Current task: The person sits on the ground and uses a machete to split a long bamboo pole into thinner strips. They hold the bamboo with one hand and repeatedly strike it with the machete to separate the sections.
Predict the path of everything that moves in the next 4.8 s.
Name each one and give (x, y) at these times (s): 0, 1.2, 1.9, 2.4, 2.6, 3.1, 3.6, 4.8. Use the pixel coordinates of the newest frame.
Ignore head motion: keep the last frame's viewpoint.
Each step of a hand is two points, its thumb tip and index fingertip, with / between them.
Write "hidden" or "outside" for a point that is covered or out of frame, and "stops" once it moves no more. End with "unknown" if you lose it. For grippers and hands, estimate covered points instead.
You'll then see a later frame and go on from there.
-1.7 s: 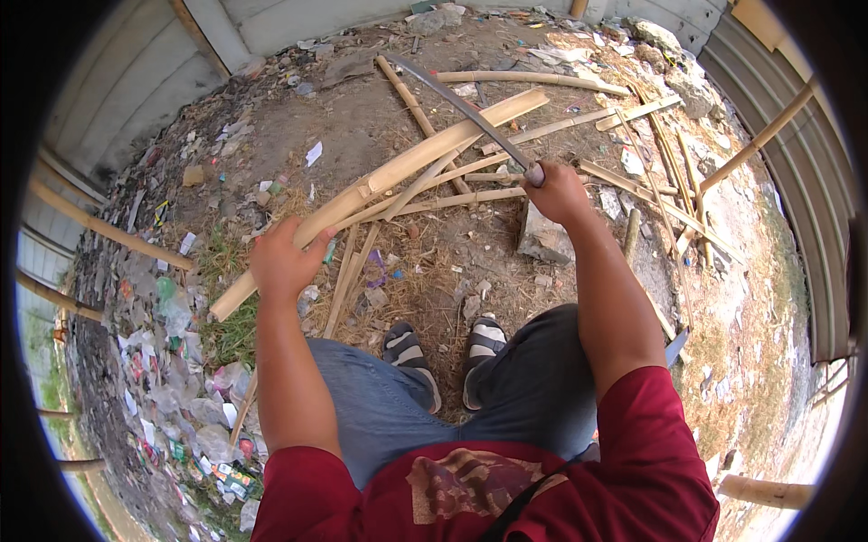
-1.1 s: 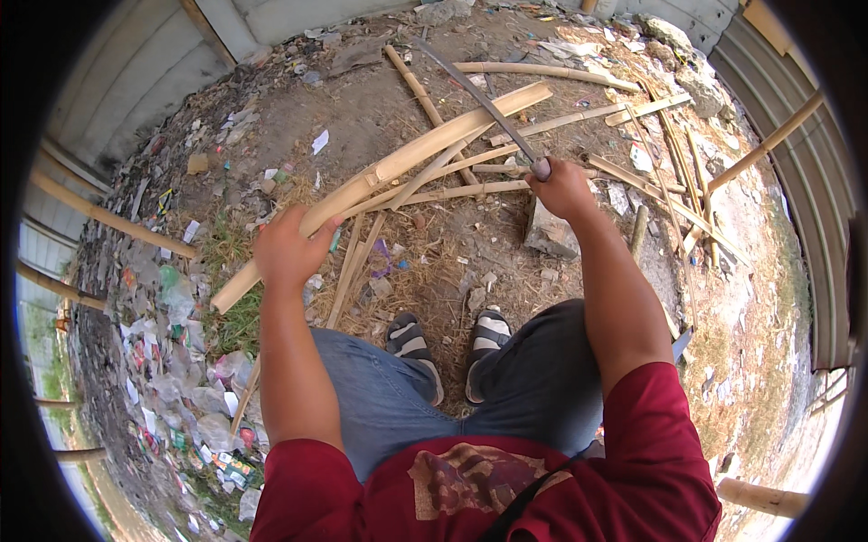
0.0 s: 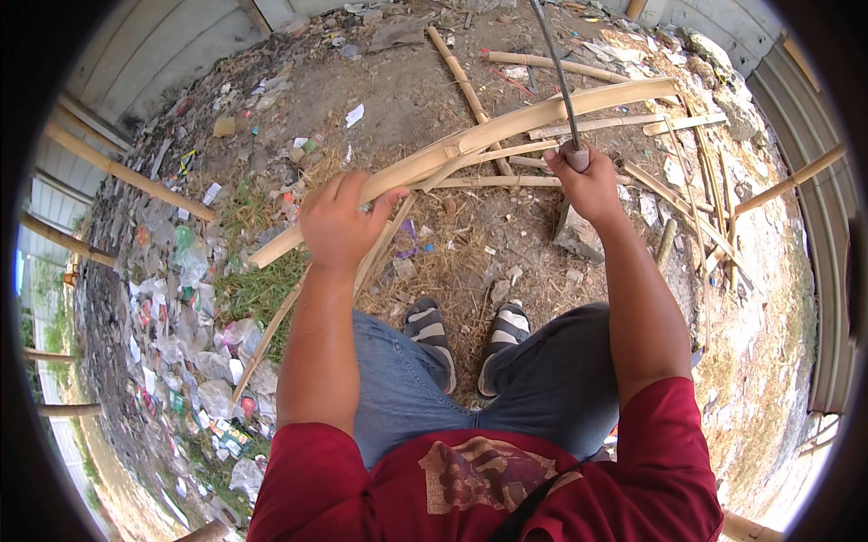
machete: (560, 75) (538, 79) (417, 147) (420, 159) (547, 88) (495, 103) (425, 177) (582, 93)
split bamboo strip: (458, 145) (423, 147) (436, 159) (439, 161) (423, 163) (424, 168) (435, 172) (440, 197)
left hand: (406, 191)/(365, 177) (380, 192)/(344, 179) (389, 203)/(353, 191) (392, 205)/(358, 196) (379, 205)/(345, 197) (386, 210)/(354, 205) (382, 214)/(353, 214) (421, 220)/(390, 212)
right hand: (547, 155)/(560, 165) (553, 157)/(567, 157) (508, 185)/(518, 181) (515, 191)/(530, 182) (561, 167)/(573, 168) (543, 177)/(554, 173) (513, 202)/(527, 187) (583, 162)/(595, 167)

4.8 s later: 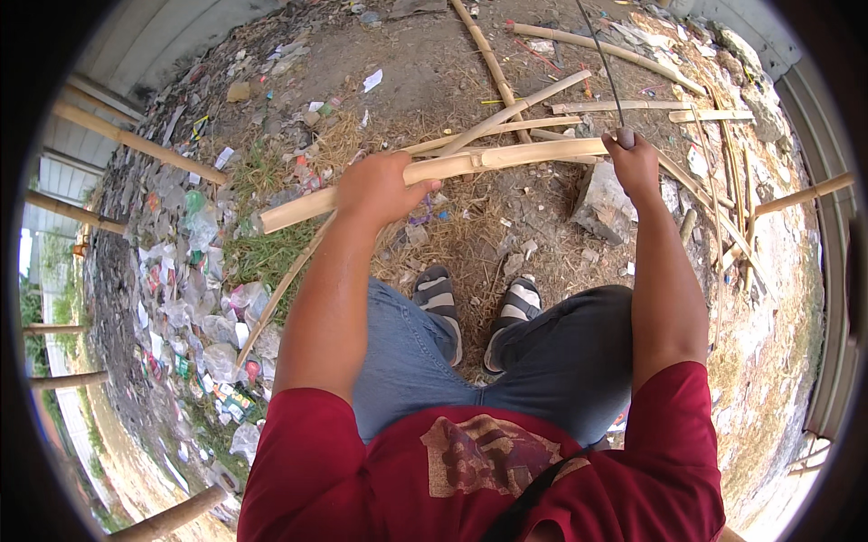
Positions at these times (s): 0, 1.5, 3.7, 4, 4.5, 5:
machete: (606, 68) (586, 72) (563, 97) (577, 68) (560, 66) (601, 106)
split bamboo strip: (454, 164) (318, 281) stops
left hand: (434, 186)/(402, 177) (263, 288)/(245, 285) unknown
right hand: (605, 138)/(617, 144) (589, 137)/(602, 149) (567, 162)/(578, 172) (581, 148)/(594, 158) (563, 166)/(574, 173) (600, 183)/(610, 197)

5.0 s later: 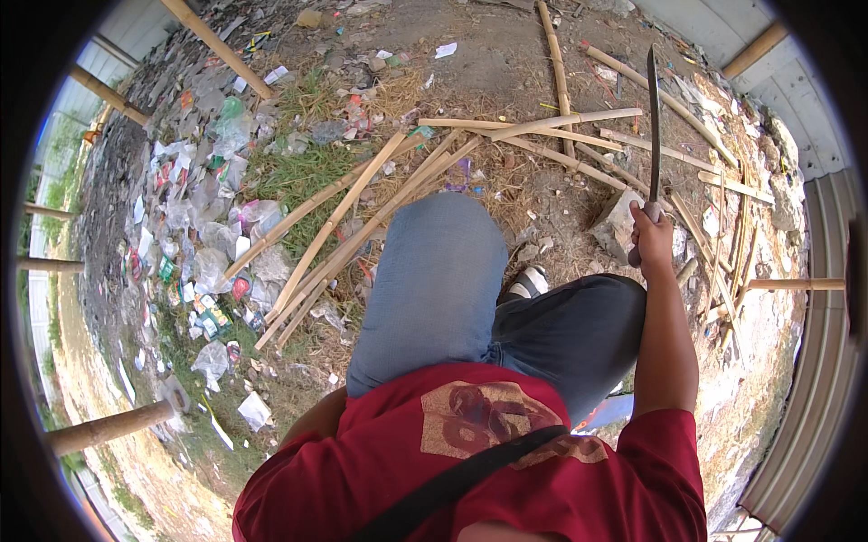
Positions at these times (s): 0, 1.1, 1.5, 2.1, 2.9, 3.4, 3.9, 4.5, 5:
machete: (655, 142) (558, 226) (583, 164) (590, 178) (599, 113) (574, 102) (538, 104) (506, 113) (505, 114)
split bamboo strip: (566, 121) (566, 121) (566, 121) (573, 112) (498, 11) (503, 56) (492, 53) (470, 51) (485, 56)
left hand: (374, 379)/(370, 372) (396, 155)/(394, 156) (446, 144)/(440, 144) (494, 149)/(500, 131) outside outside outside outside outside
right hand: (634, 203)/(638, 218) (604, 235)/(596, 229) (619, 203)/(623, 202) (617, 222)/(626, 223) (620, 173)/(629, 174) (581, 175)/(589, 177) (550, 173)/(564, 177) (519, 179)/(531, 178) (519, 185)/(529, 178)

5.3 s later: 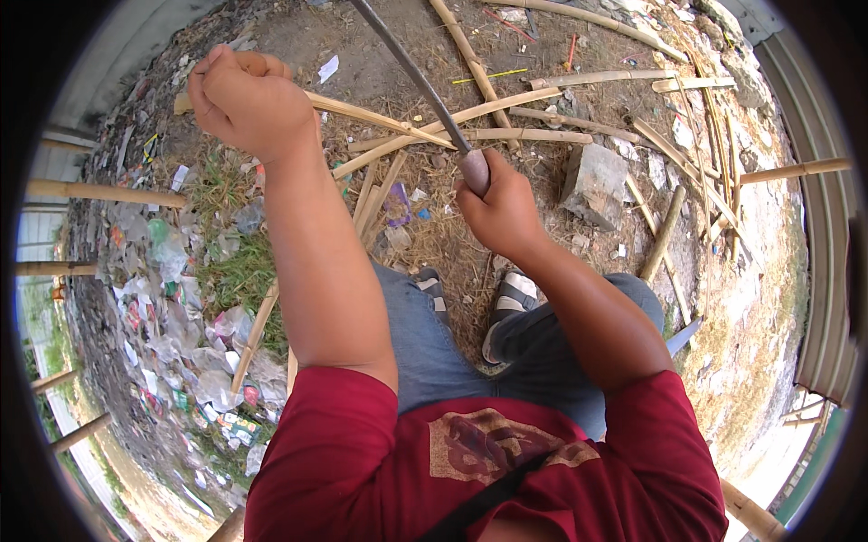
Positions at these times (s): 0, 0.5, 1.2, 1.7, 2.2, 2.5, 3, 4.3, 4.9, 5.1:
machete: (420, 84) (416, 88) (454, 80) (427, 83) (415, 122) (416, 128) (442, 143) (398, 126) (373, 114) (461, 155)
split bamboo strip: (339, 107) (333, 110) (344, 110) (360, 112) (372, 112) (370, 114) (366, 118) (355, 126) (354, 126) (360, 120)
left hand: (216, 57)/(231, 63) (218, 65)/(227, 69) (224, 64)/(231, 65) (211, 72)/(227, 83) (225, 78)/(236, 88) (232, 65)/(237, 86) (218, 72)/(234, 88) (177, 119)/(192, 118) (194, 121)/(209, 116) (195, 112)/(212, 108)
right hand: (462, 190)/(475, 175) (462, 194)/(471, 179) (462, 179)/(472, 163) (469, 191)/(477, 175) (460, 213)/(466, 197) (457, 216)/(462, 202) (475, 215)/(479, 205) (454, 214)/(456, 200) (448, 205)/(450, 185) (481, 211)/(486, 203)

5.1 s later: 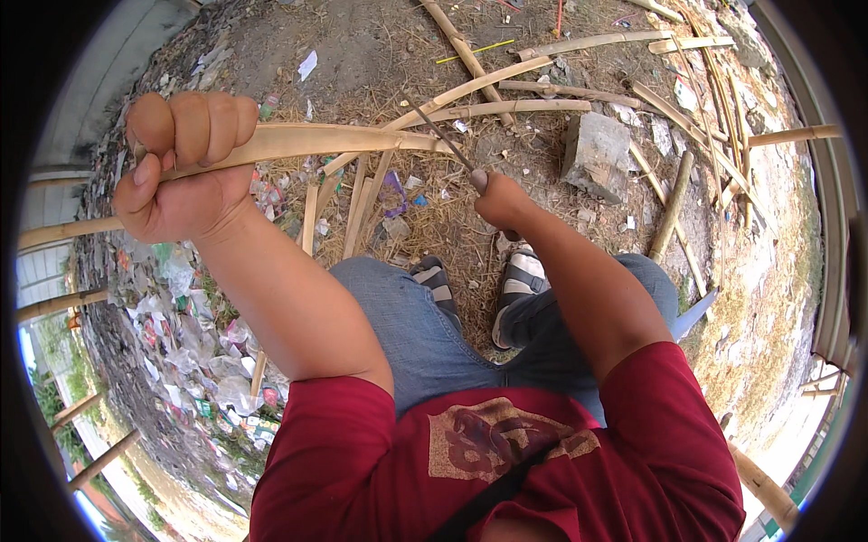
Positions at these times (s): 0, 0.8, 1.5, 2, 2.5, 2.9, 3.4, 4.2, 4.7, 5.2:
machete: (445, 140) (374, 118) (365, 128) (376, 136) (347, 142) (319, 145) (335, 141) (464, 177) (396, 92) (700, 110)
split bamboo strip: (305, 138) (302, 139) (302, 134) (297, 137) (298, 144) (292, 148) (293, 145) (297, 153) (337, 109) (509, 53)
left hand: (135, 182)/(156, 164) (129, 175)/(146, 164) (131, 155)/(141, 152) (131, 145)/(141, 150) (120, 168)/(145, 167) (124, 179)/(150, 176) (125, 169)/(153, 159) (128, 185)/(153, 177) (101, 207)/(120, 205) outside
right hand: (472, 196)/(478, 186) (424, 205)/(431, 187) (435, 209)/(439, 190) (433, 214)/(437, 201) (414, 221)/(420, 205) (402, 225)/(403, 204) (401, 225)/(407, 204) (465, 223)/(477, 216) (426, 183)/(436, 169) (679, 173)/(686, 176)

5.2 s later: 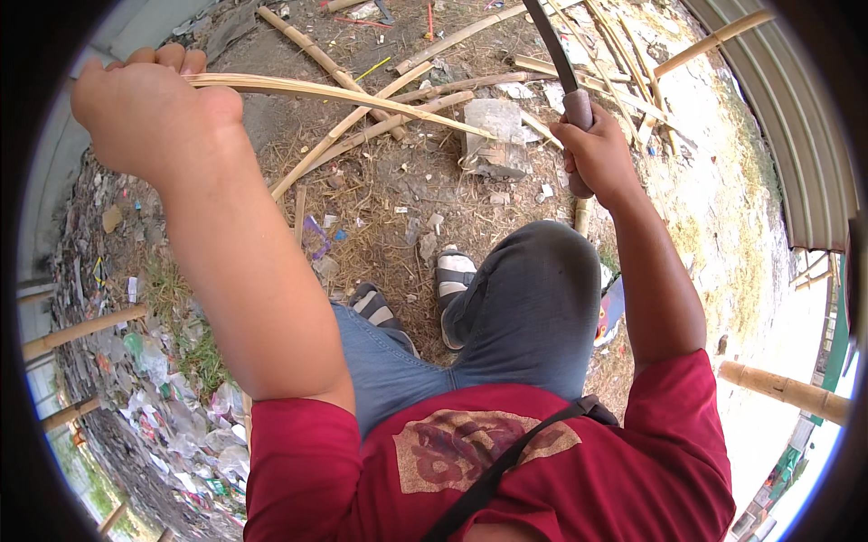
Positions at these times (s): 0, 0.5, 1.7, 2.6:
machete: (557, 57) (480, 92) (509, 145) (511, 155)
split bamboo strip: (315, 89) (446, 32) (402, 52) (369, 69)
right hand: (555, 125)/(565, 126) (514, 189)/(517, 175) (528, 212)/(532, 203) (533, 214)/(536, 211)

